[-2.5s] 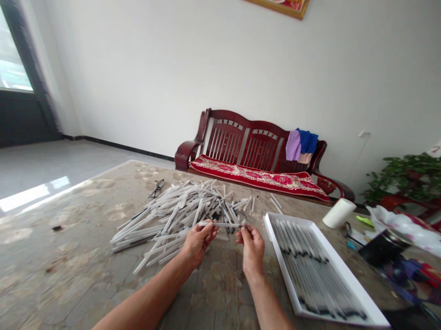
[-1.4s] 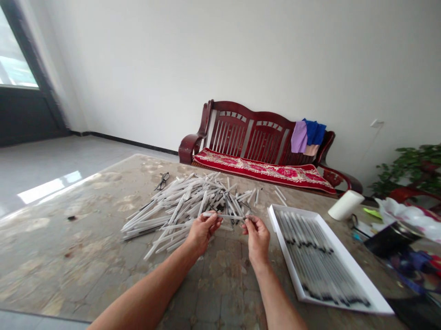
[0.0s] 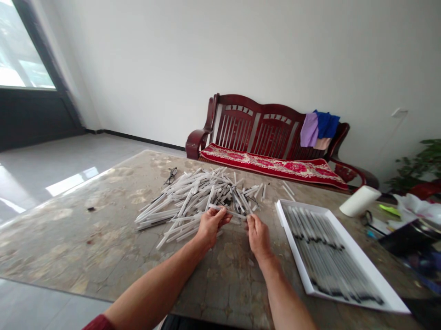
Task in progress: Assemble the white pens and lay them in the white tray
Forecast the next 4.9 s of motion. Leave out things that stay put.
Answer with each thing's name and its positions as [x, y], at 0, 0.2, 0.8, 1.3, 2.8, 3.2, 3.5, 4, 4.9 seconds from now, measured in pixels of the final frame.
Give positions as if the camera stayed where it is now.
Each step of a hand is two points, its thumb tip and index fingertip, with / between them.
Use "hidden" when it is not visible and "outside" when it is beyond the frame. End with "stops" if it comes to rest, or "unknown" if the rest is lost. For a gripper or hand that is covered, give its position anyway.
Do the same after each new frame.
white translucent pen: [227, 212] [229, 212] [228, 212] [229, 213] [323, 225] hidden hidden hidden hidden
left hand: [230, 207]/[226, 210] [231, 208]/[228, 211] [230, 207]/[227, 211] [231, 208]/[227, 212] [239, 230]/[238, 238] [240, 236]/[235, 244] [239, 237]/[234, 246] [233, 227]/[230, 235] [227, 209]/[229, 211]
right hand: [249, 215]/[244, 222] [248, 217]/[245, 224] [249, 217]/[245, 227] [248, 217]/[246, 225] [320, 222]/[317, 227] [345, 237]/[347, 244] [313, 221]/[311, 225] [252, 211]/[252, 211] [251, 227]/[244, 225]

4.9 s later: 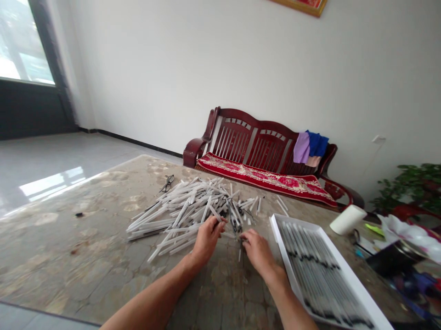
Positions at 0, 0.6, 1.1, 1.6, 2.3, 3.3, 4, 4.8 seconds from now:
white translucent pen: [216, 214] [211, 215] [213, 217] [213, 218] [220, 221] [217, 219] [220, 221] [224, 225]
thin black ink refill: [240, 247] [237, 237] [244, 222] [243, 222] [239, 225] hidden hidden hidden
left hand: [224, 221]/[226, 223] [221, 214]/[217, 218] [221, 217]/[218, 217] [220, 218]/[219, 218] [224, 220]/[222, 219] [224, 219]/[221, 218] [228, 221]/[224, 221] [230, 224]/[224, 224]
right hand: [246, 241]/[239, 240] [247, 249]/[238, 245] [253, 220]/[249, 220] [253, 221]/[249, 221] [242, 225]/[238, 222] [243, 226]/[240, 225] [239, 226]/[239, 225] [237, 227]/[235, 229]

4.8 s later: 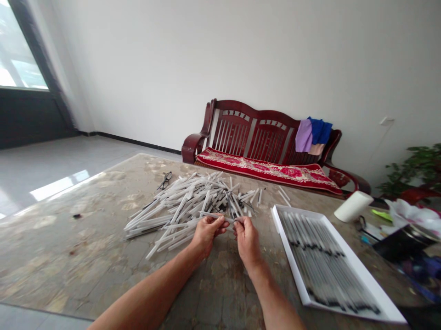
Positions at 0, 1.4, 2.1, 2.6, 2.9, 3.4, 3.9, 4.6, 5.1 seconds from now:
white translucent pen: [222, 219] [221, 221] [220, 221] [223, 222] [215, 214] [223, 219] [216, 211] [224, 218] [229, 227]
left hand: [228, 217]/[222, 218] [230, 219]/[225, 221] [230, 221]/[225, 222] [230, 220]/[225, 220] [223, 213]/[222, 217] [228, 223]/[230, 217] [214, 206]/[219, 209] [222, 211]/[224, 216] [225, 217]/[226, 222]
right hand: [236, 221]/[234, 222] [237, 222]/[236, 232] [236, 222]/[233, 232] [234, 226]/[231, 231] [256, 221]/[252, 218] [250, 215]/[248, 214] [246, 225]/[240, 220] [240, 225]/[234, 222] [234, 231]/[232, 230]

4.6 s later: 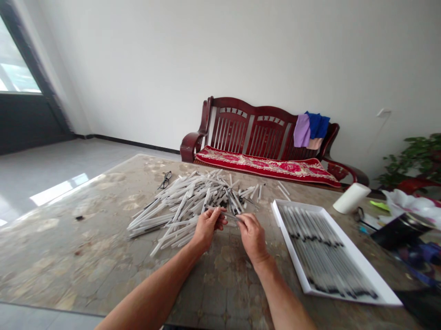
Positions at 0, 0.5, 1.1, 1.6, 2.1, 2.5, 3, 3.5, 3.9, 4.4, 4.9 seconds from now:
white translucent pen: [225, 214] [230, 222] [301, 217] hidden hidden hidden hidden hidden hidden hidden hidden
white translucent pen: hidden hidden hidden hidden hidden [220, 212] [214, 210] [212, 208] [208, 207] [204, 206] [215, 208]
thin black ink refill: hidden hidden hidden hidden hidden hidden [234, 204] [238, 207] [241, 218] stops
left hand: [222, 207]/[225, 212] [226, 212]/[227, 217] [230, 219]/[231, 221] [230, 225]/[233, 230] [228, 222]/[231, 227] [229, 215]/[229, 212] [223, 209]/[221, 211] [219, 206]/[216, 209] [208, 202]/[209, 206] [206, 201]/[206, 207] [224, 207]/[220, 211]
right hand: [241, 220]/[235, 217] [235, 227]/[233, 225] [301, 217]/[298, 220] [314, 220]/[313, 222] [244, 208]/[244, 210] [240, 215]/[238, 215] [238, 210]/[237, 212] [242, 210]/[241, 211] [248, 221]/[243, 219] stops

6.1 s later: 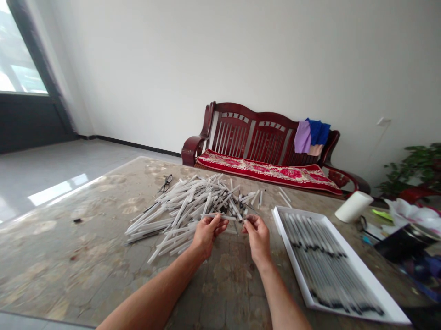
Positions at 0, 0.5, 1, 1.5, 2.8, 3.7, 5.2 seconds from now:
white translucent pen: [216, 216] [221, 218] [224, 221] [225, 222] [224, 222] [214, 212] [222, 217]
left hand: [223, 213]/[221, 216] [225, 215]/[223, 217] [228, 217]/[225, 219] [230, 220]/[227, 221] [229, 220]/[227, 222] [225, 216]/[223, 220] [227, 215]/[225, 218]
right hand: [246, 220]/[245, 218] [240, 221]/[240, 220] [241, 222]/[239, 228] [243, 223]/[240, 236] [240, 224]/[240, 237] [252, 215]/[243, 211] [246, 221]/[243, 217]

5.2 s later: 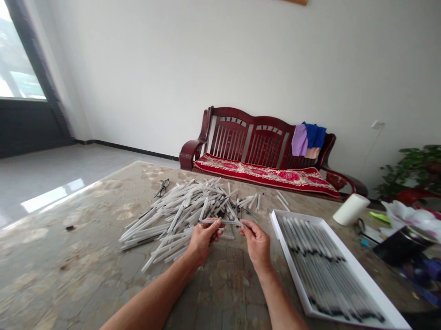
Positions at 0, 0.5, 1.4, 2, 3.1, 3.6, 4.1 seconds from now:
white translucent pen: [218, 222] [221, 222] [224, 228] [259, 220] hidden hidden hidden
left hand: [223, 220]/[222, 223] [224, 220]/[223, 223] [226, 226]/[222, 226] [235, 240]/[233, 234] [231, 246]/[236, 247] [230, 242]/[235, 244] [232, 237]/[234, 237]
right hand: [243, 225]/[240, 222] [245, 226]/[243, 222] [238, 229]/[238, 229] [271, 212]/[266, 216] [268, 211]/[263, 209] [244, 208]/[239, 207] [245, 210]/[242, 205]

